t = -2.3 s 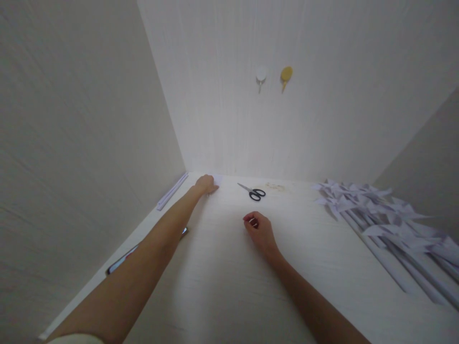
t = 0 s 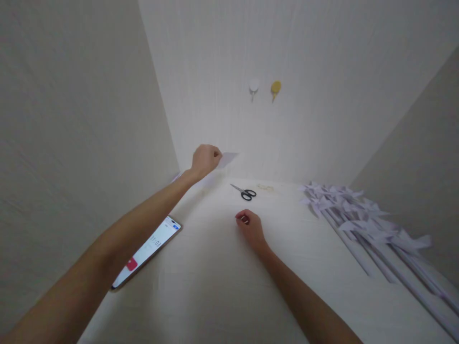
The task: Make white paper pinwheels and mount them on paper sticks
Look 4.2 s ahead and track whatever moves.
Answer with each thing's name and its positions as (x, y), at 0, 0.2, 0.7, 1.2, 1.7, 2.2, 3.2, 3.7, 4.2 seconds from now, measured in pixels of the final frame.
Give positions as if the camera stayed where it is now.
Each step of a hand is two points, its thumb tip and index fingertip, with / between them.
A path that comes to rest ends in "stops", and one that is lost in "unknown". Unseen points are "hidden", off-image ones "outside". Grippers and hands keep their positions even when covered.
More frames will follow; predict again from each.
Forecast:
white square paper sheet: hidden (252, 177) (245, 212) (243, 218) (236, 220) (241, 227) (240, 236) (247, 233) (244, 236)
right hand: (240, 218)/(238, 217) (235, 218)/(237, 212) (246, 227)/(243, 237) (251, 229)/(255, 245) (248, 229)/(254, 245) (258, 224)/(262, 239) (254, 229)/(249, 229) (254, 229)/(238, 229) (255, 229)/(236, 228)

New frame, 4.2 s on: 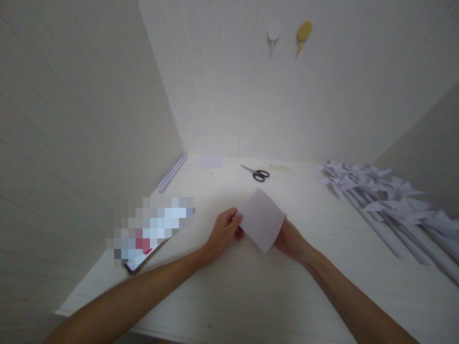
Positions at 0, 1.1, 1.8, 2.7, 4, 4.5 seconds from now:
white square paper sheet: (262, 220) (262, 226) (264, 220) (264, 223) (262, 209) (267, 236)
left hand: (244, 214)/(242, 224) (251, 220)/(248, 232) (252, 221)/(252, 236) (257, 226)/(250, 237) (245, 213)/(246, 225) (246, 221)/(239, 230)
right hand: (277, 212)/(253, 211) (269, 239)/(253, 214) (254, 233)/(255, 219) (257, 231)/(260, 217) (275, 210)/(277, 201) (284, 207)/(271, 195)

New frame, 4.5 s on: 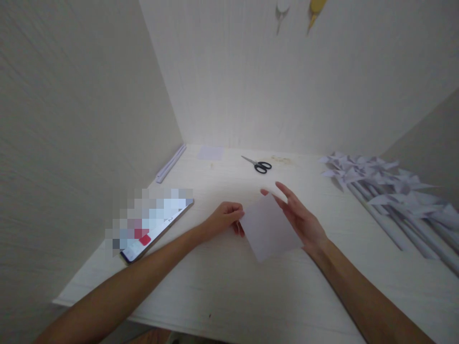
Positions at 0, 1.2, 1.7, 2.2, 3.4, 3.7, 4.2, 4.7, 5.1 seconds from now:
white square paper sheet: (270, 228) (261, 206) (252, 193) (254, 196) (258, 194) (254, 200) (262, 203) stops
left hand: (248, 213)/(240, 222) (245, 212)/(248, 203) (239, 198)/(243, 202) (240, 199)/(243, 202) (241, 198)/(239, 201) (247, 203)/(243, 207) (252, 207)/(246, 209) (253, 208)/(240, 199) (253, 209)/(243, 199)
right hand: (288, 199)/(274, 186) (273, 212)/(272, 208) (272, 207)/(270, 198) (274, 204)/(271, 202) (277, 201)/(277, 203) (271, 206)/(271, 208) (256, 212)/(256, 214) (257, 210)/(259, 220) (257, 211)/(258, 219)

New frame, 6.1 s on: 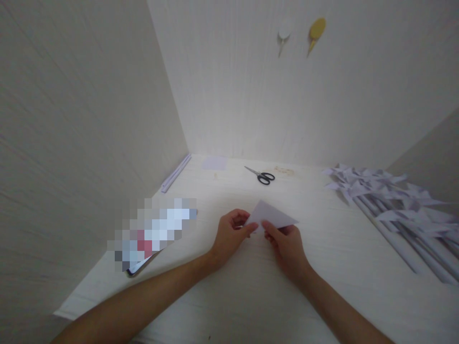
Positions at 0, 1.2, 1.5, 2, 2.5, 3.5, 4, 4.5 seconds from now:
white square paper sheet: (268, 216) (277, 210) stops
left hand: (259, 225)/(252, 219) (257, 222)/(260, 225) (256, 221)/(259, 227) (255, 219)/(258, 228) (254, 218)/(256, 227) (254, 216)/(256, 224) stops
right hand: (263, 222)/(266, 231) (274, 214)/(276, 215) stops

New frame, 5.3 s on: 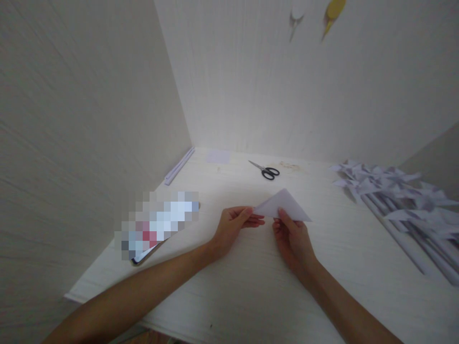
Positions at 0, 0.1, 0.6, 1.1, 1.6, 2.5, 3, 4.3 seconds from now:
left hand: (253, 207)/(262, 214) (256, 209)/(263, 216) (260, 213)/(265, 224) (261, 214)/(263, 224) (262, 218)/(266, 231) stops
right hand: (279, 209)/(281, 209) (278, 209)/(281, 210) (276, 210)/(278, 211) (276, 211)/(277, 214) (259, 224)/(259, 224) stops

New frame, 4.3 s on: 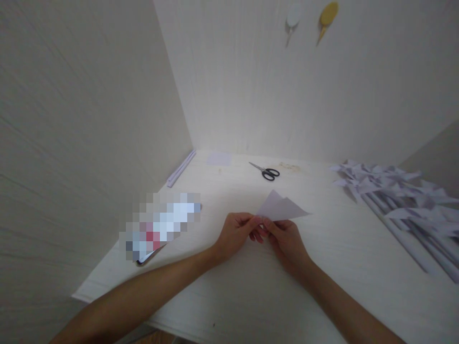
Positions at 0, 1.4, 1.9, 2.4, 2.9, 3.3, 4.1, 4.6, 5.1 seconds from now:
white square paper sheet: (279, 208) (263, 212) stops
left hand: (263, 216)/(266, 230) (251, 210)/(246, 224) (249, 210)/(243, 224) (246, 211)/(239, 224) (251, 210)/(246, 218) (254, 212)/(251, 230) stops

